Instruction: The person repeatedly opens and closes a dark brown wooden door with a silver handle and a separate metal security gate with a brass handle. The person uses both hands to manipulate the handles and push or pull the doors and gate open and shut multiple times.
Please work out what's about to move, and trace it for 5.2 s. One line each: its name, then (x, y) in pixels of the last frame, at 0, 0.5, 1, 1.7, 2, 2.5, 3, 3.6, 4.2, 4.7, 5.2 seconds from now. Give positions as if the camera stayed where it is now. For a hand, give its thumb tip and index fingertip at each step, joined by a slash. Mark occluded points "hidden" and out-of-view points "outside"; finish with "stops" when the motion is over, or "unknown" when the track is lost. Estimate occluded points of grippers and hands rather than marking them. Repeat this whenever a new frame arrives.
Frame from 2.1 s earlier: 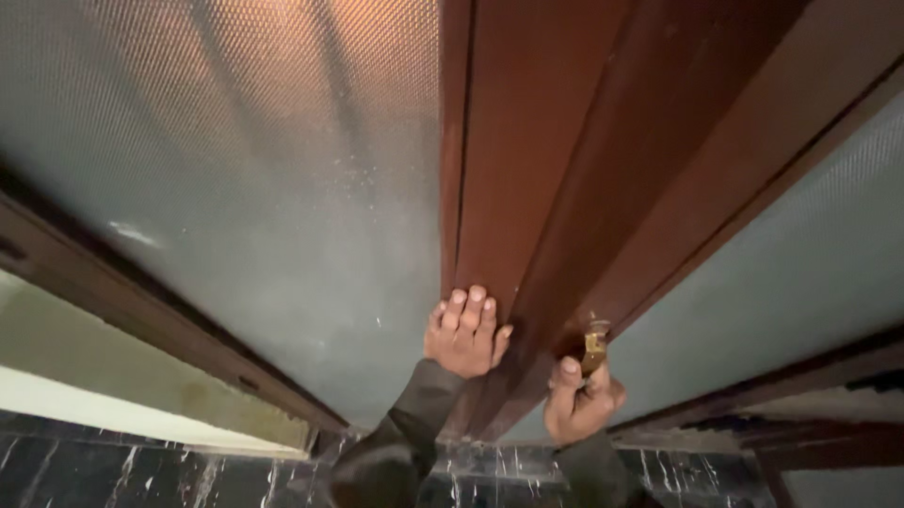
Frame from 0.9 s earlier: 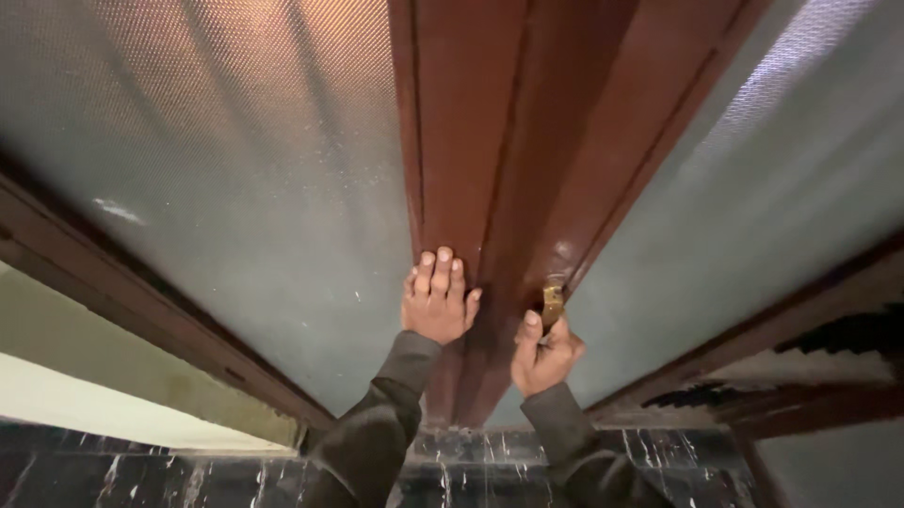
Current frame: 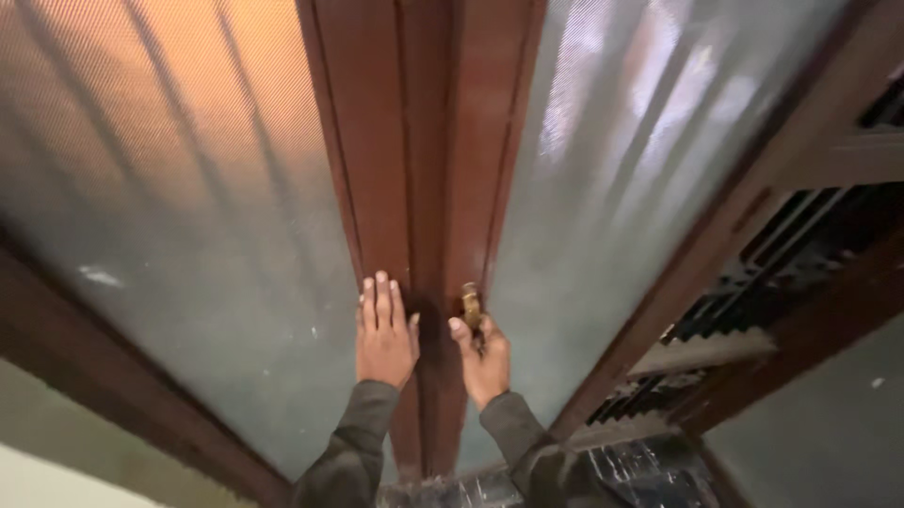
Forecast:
frosted glass shutter with brass handle: (819, 430) (819, 430) (819, 430) (819, 430) (819, 430) (819, 430) (819, 430) (875, 189) (775, 186) (653, 190) (622, 189)
left hand: (415, 314)/(391, 281) (447, 362)/(437, 327) (519, 383)/(519, 355) (694, 449)/(696, 406) (814, 485)/(816, 439) outside outside (880, 440)/(871, 438) (822, 394)/(803, 400) (750, 400)/(732, 396) (745, 393)/(724, 392)
right hand: (454, 320)/(461, 325) (498, 355)/(514, 341) (554, 399)/(570, 367) (712, 481)/(752, 447) outside/(891, 500) outside outside outside outside (844, 430)/(876, 390) (829, 426)/(862, 385)

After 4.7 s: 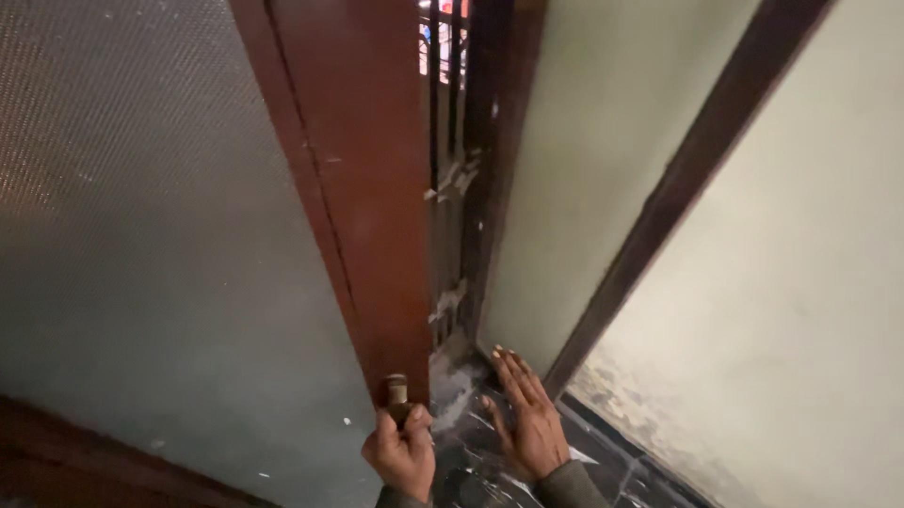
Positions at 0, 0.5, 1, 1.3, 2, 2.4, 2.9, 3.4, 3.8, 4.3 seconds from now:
frosted glass shutter with brass handle: (162, 254) (74, 280) outside outside outside outside outside outside hidden hidden
left hand: (416, 404)/(408, 403) (407, 402)/(398, 404) (357, 437)/(357, 434) (340, 445)/(324, 429) (340, 427)/(323, 410) (335, 410)/(323, 397) (318, 413)/(303, 398) (228, 475)/(227, 462) outside outside/(157, 503)
right hand: (487, 399)/(499, 350) (474, 402)/(487, 352) (452, 391)/(453, 346) (443, 382)/(444, 339) (436, 370)/(435, 333) (432, 360)/(431, 322) (415, 364)/(412, 327) (355, 395)/(353, 355) (306, 431)/(305, 386) (317, 437)/(319, 393)

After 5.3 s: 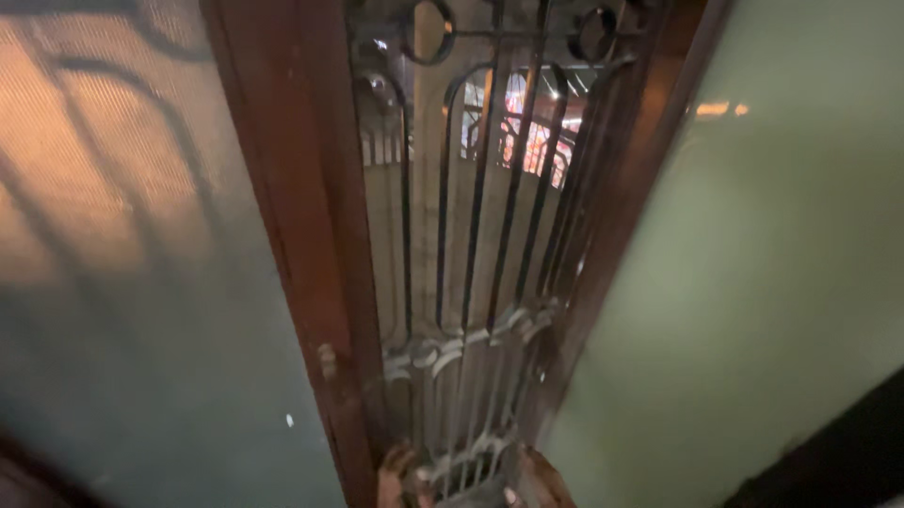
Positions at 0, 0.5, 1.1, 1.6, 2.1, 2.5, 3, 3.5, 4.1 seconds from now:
frosted glass shutter with brass handle: (141, 275) (141, 275) (141, 275) (141, 275) (141, 275) (141, 275) (141, 275) (141, 275) (793, 247)
frosted glass shutter with brass handle: (742, 282) (742, 282) (742, 282) outside (892, 255) (851, 272) outside outside outside
left hand: (413, 441)/(402, 430) (578, 476)/(570, 453) (698, 480)/(685, 455) (746, 464)/(727, 438) (792, 437)/(771, 419) (826, 409)/(809, 399) (849, 362)/(826, 354) (836, 334)/(802, 327) (833, 301)/(791, 296)
right hand: (524, 485)/(533, 449) outside/(690, 482) (865, 471)/(854, 450) outside (888, 411)/(871, 402) (846, 386)/(829, 382) (882, 362)/(868, 370) (876, 357)/(867, 370) (856, 328)/(842, 342)

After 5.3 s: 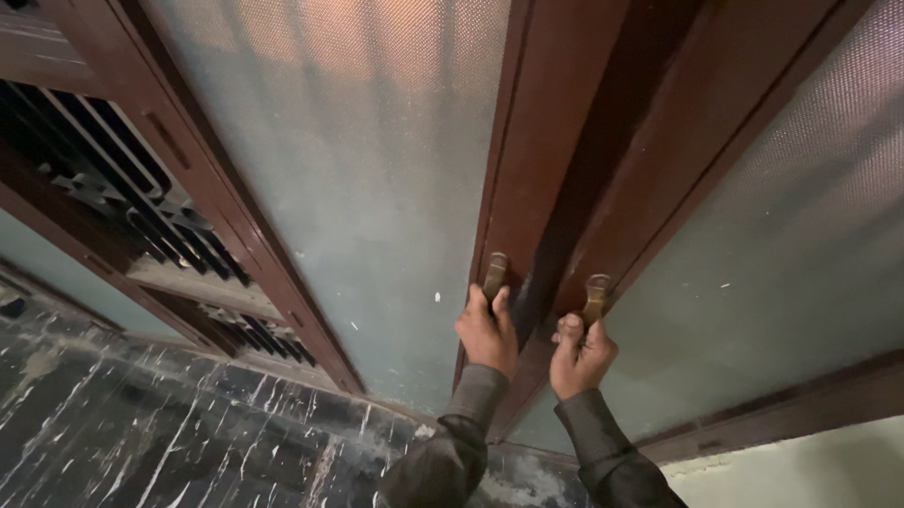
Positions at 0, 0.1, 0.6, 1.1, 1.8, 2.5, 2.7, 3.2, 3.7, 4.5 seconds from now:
frosted glass shutter with brass handle: (360, 212) (359, 212) (368, 220) (376, 233) (359, 263) (359, 263) (359, 263) (359, 263) hidden hidden
frosted glass shutter with brass handle: (756, 275) (754, 274) (745, 272) (720, 273) (642, 303) hidden hidden hidden hidden hidden
left hand: (503, 287)/(491, 300) (502, 287)/(490, 298) (503, 294)/(487, 292) (506, 300)/(487, 297) (409, 361)/(388, 345) (216, 495)/(187, 471) outside outside outside outside
right hand: (571, 315)/(565, 325) (570, 314)/(564, 324) (569, 313)/(564, 321) (559, 318)/(562, 319) (518, 354)/(537, 337) (329, 461)/(331, 420) (246, 482)/(245, 430) outside outside outside

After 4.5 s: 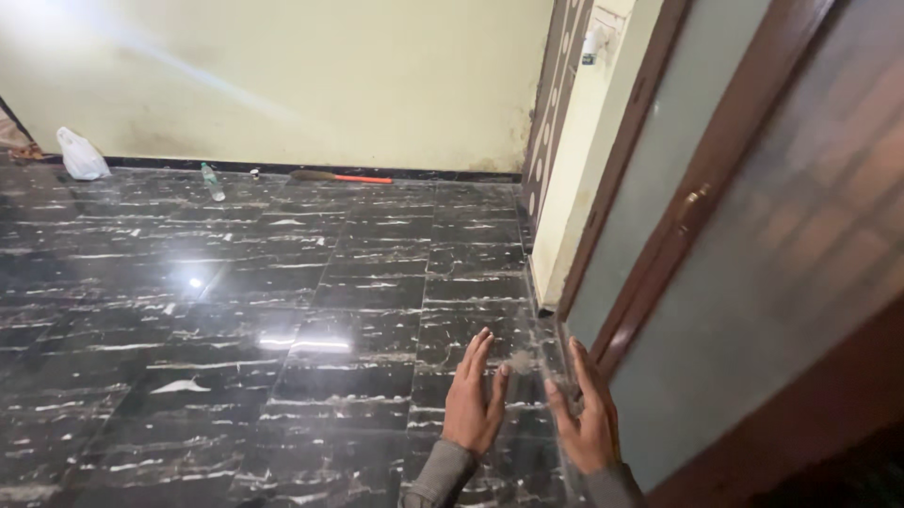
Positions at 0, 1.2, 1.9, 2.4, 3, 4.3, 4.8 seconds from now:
dark brown patterned door with silver handle: (554, 113) (554, 113) (554, 113) (554, 113) (554, 113) (653, 37) (618, 26)
left hand: (503, 367)/(487, 335) (487, 195)/(472, 177) (493, 154)/(486, 144) (523, 117)/(518, 110) (575, 75)/(571, 68) (695, 65)/(690, 68) (642, 57)/(638, 61)
right hand: (550, 381)/(577, 340) (520, 207)/(537, 184) (522, 164)/(537, 147) (545, 145)/(561, 132) (581, 134)/(595, 119) (651, 203)/(669, 198) (625, 197)/(642, 188)

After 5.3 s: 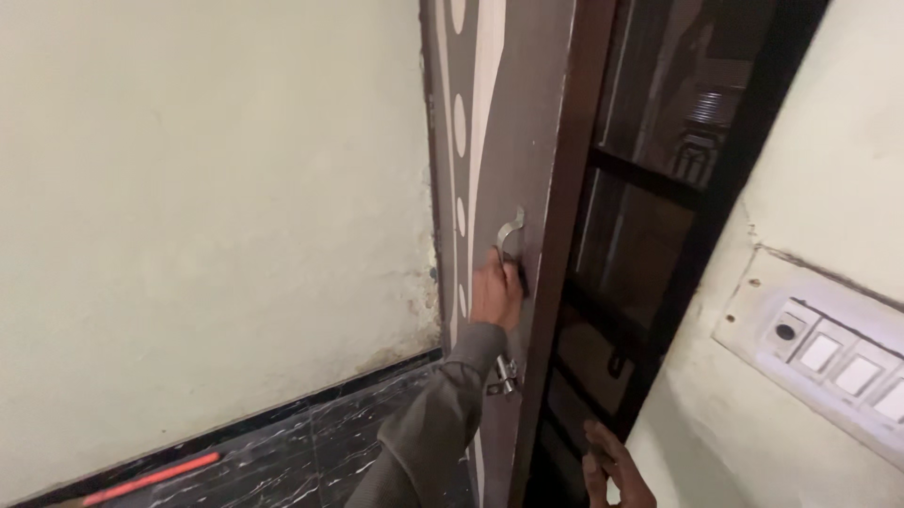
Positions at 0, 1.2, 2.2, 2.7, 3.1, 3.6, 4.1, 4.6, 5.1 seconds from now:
dark brown patterned door with silver handle: (494, 219) (175, 160) (193, 183) (184, 168) (201, 167) (189, 166) (199, 160) (199, 142) (198, 142)
left hand: (507, 263)/(506, 268) (264, 238)/(273, 243) (185, 249)/(181, 239) (158, 255)/(126, 224) (142, 244)/(105, 210) (133, 236)/(97, 202) (150, 224)/(118, 190) (156, 197)/(125, 164) (152, 183)/(115, 148)
right hand: (593, 451)/(599, 430) (305, 234)/(320, 225) (282, 222)/(289, 255) (259, 234)/(263, 257) (235, 236)/(242, 258) (218, 222)/(228, 244) (237, 214)/(245, 235) (238, 191)/(243, 212) (241, 184)/(248, 204)

